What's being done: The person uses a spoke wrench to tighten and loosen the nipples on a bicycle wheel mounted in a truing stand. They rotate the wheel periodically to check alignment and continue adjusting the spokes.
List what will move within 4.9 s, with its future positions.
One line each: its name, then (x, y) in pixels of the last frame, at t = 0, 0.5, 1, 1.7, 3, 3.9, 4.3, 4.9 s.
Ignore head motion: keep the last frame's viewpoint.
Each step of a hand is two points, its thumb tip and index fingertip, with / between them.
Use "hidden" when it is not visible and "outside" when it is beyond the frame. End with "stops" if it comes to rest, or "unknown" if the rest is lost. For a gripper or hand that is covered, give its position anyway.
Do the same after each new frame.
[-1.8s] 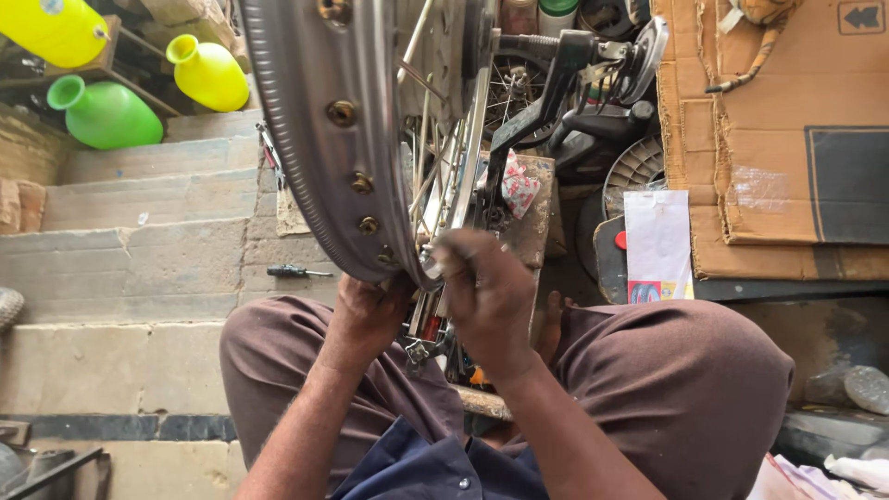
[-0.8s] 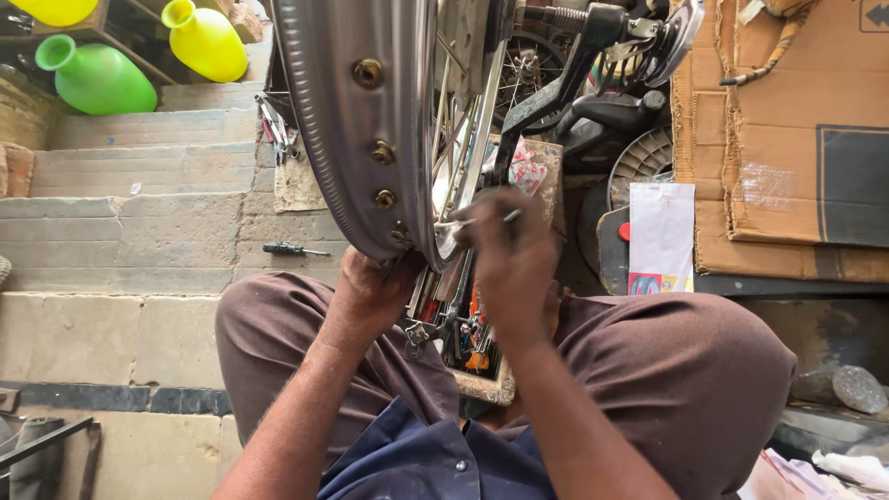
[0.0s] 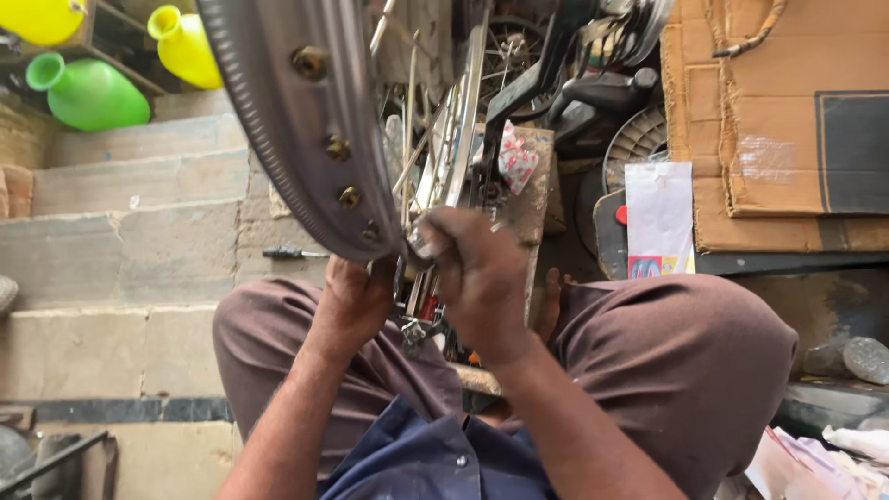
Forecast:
chrome spoked wheel: (364, 76) (350, 35) outside outside outside outside outside outside
small metal spoke wrench: (421, 243) (483, 207) (447, 213) hidden hidden hidden hidden hidden
left hand: (390, 256)/(398, 253) (357, 242)/(368, 209) (308, 218)/(343, 132) outside outside outside outside outside
right hand: (444, 230)/(450, 219) (508, 181)/(501, 181) (465, 187)/(457, 188) (518, 188)/(500, 180) (587, 12)/(585, 1) (554, 20)/outside (567, 17)/outside (584, 8)/outside

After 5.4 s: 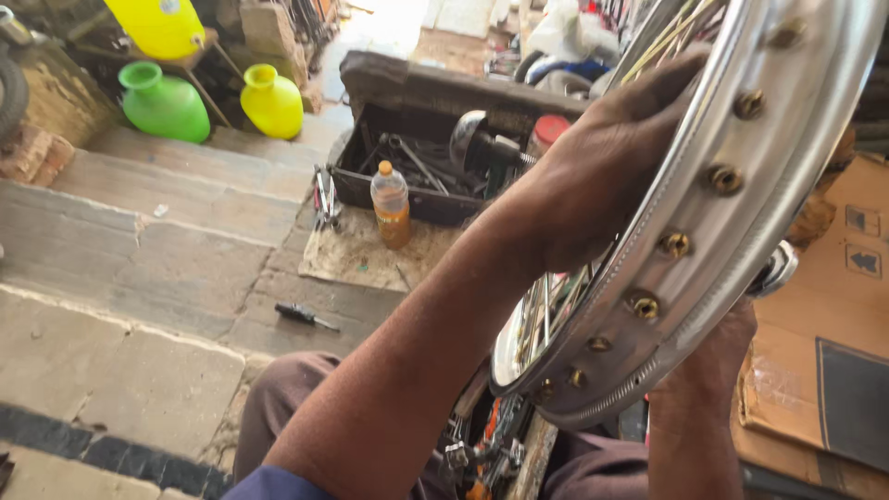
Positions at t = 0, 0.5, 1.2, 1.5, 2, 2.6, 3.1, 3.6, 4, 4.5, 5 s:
chrome spoked wheel: (702, 181) (706, 179) (677, 183) (656, 203) (543, 188) (488, 164) (489, 163) (483, 163) (478, 162) (493, 161) (497, 166)
small metal spoke wrench: hidden hidden hidden hidden (573, 377) (527, 371) (539, 357) (524, 349) (541, 365) (552, 378) (520, 355)
left hand: (709, 119)/(728, 77) (718, 135)/(730, 76) (677, 137)/(695, 82) (585, 273)/(605, 233) (481, 355)/(486, 325) (461, 393)/(465, 347) (429, 391)/(432, 346) (434, 393)/(437, 348) (429, 394)/(427, 349) (436, 391)/(434, 342) (445, 390)/(443, 342)
right hand: (700, 264)/(693, 246) (689, 265)/(688, 247) (656, 266)/(660, 250) (613, 298)/(616, 276) (564, 369)/(569, 344) (543, 368)/(537, 350) (563, 347)/(550, 337) (558, 323)/(537, 315) (571, 329)/(550, 320) (585, 358)/(564, 352) (572, 323)/(544, 317)

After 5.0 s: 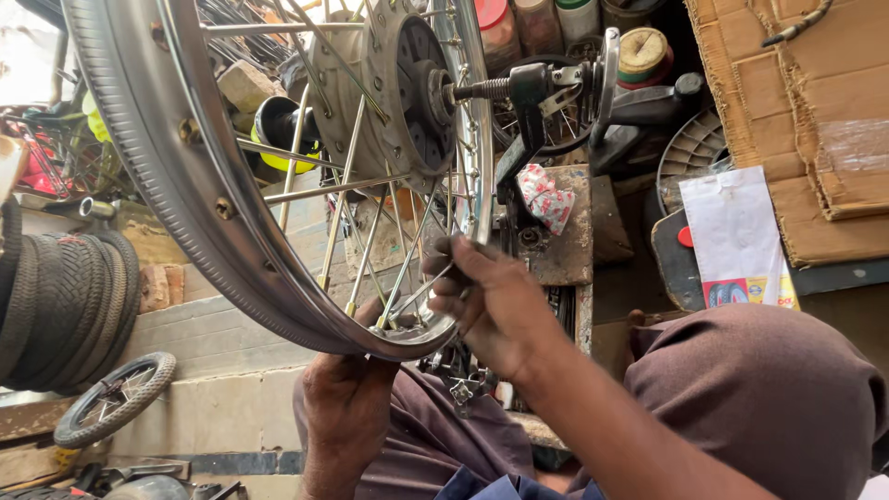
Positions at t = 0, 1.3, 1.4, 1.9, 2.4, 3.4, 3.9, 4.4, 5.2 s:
chrome spoked wheel: (326, 118) (329, 126) (330, 120) (325, 123) (327, 128) (344, 119) (356, 119) (349, 118) (329, 120)
small metal spoke wrench: (422, 289) (427, 288) (444, 278) (443, 285) (447, 285) (441, 285) (446, 281) (446, 284) (426, 298)
left hand: (397, 345)/(381, 303) (399, 343)/(386, 300) (399, 345)/(389, 302) (403, 348)/(392, 305) (407, 343)/(396, 302) (407, 343)/(397, 300) (412, 336)/(413, 297) (415, 338)/(410, 293) (403, 343)/(393, 300)
right hand: (461, 232)/(438, 239) (459, 235)/(436, 246) (484, 226)/(468, 230) (473, 230)/(459, 239) (483, 231)/(465, 235) (475, 230)/(459, 236) (482, 225)/(463, 233) (482, 229)/(467, 234) (460, 251)/(441, 253)

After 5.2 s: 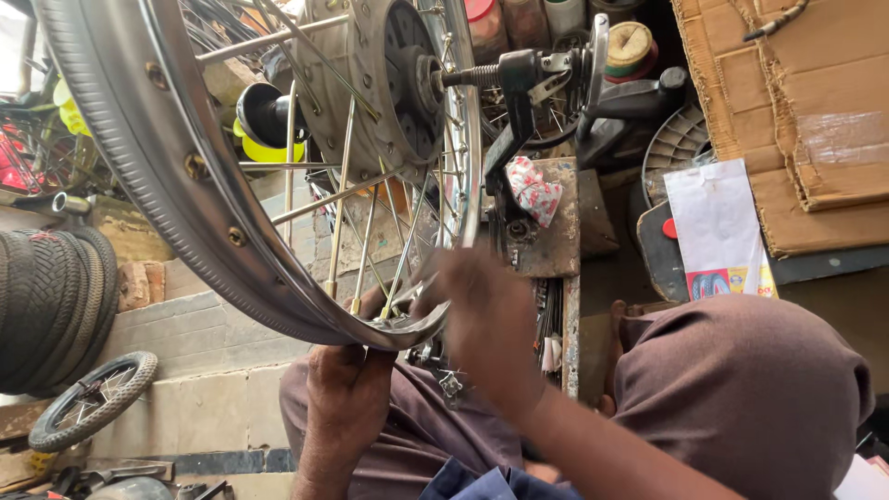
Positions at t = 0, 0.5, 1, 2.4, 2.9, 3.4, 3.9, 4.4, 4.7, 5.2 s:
chrome spoked wheel: (313, 111) (309, 111) (309, 108) (311, 115) (312, 111) (313, 110) (313, 104) (338, 85) (348, 83) (356, 82)
small metal spoke wrench: (414, 292) (413, 295) (411, 297) (402, 307) (405, 302) (407, 301) (473, 243) (486, 229) (498, 222) (503, 221)
left hand: (390, 338)/(380, 294) (389, 338)/(381, 296) (391, 335)/(382, 294) (390, 333)/(384, 292) (393, 334)/(385, 292) (389, 335)/(379, 293) (381, 306)/(390, 260) (403, 304)/(421, 267) (406, 292)/(402, 267) (385, 285)/(407, 255)
right hand: (448, 244)/(428, 246) (447, 258)/(431, 265) (449, 243)/(436, 253) (435, 307)/(431, 295) (445, 299)/(437, 293) (445, 289)/(438, 281) (502, 209)/(493, 200) (514, 193)/(502, 191) (533, 183)/(520, 176) (536, 179)/(523, 176)

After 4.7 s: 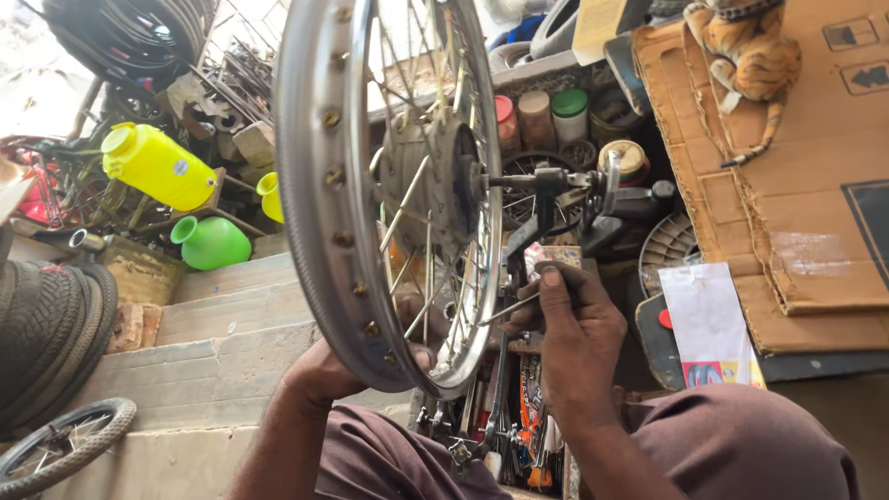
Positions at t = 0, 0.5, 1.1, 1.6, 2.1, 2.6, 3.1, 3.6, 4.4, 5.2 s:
left hand: (431, 361)/(428, 338) (412, 353)/(433, 327) (422, 363)/(436, 326) (412, 367)/(434, 330) (425, 364)/(436, 333) (412, 350)/(434, 329) (421, 360)/(440, 331) (423, 362)/(437, 338) (414, 358)/(436, 328) (404, 369)/(437, 323)

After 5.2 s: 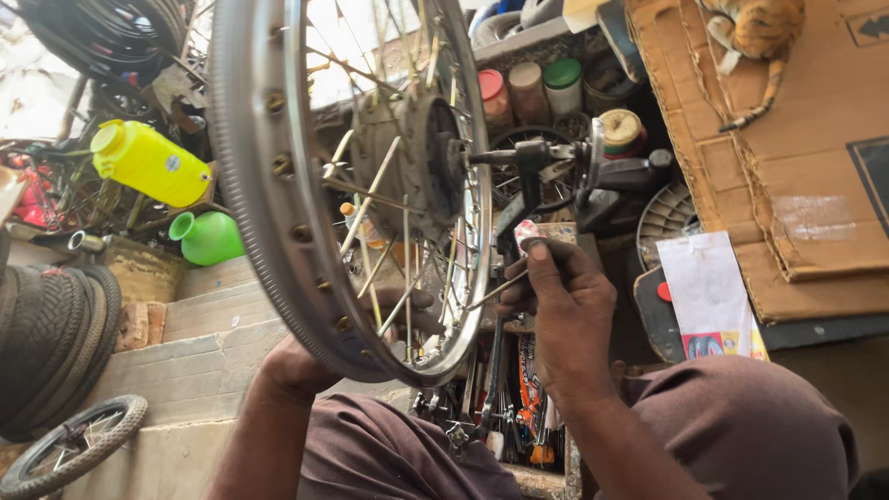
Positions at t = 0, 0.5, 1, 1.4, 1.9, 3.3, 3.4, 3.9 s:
chrome spoked wheel: (375, 160) (367, 164) (366, 165) (369, 165) (366, 165) (367, 175) stops
left hand: (393, 351)/(426, 303) (412, 352)/(413, 328) (421, 347)/(411, 301) (430, 342)/(430, 312) (438, 325)/(437, 313) (436, 334)/(437, 321) (426, 326)/(440, 310) (426, 338)/(428, 313)

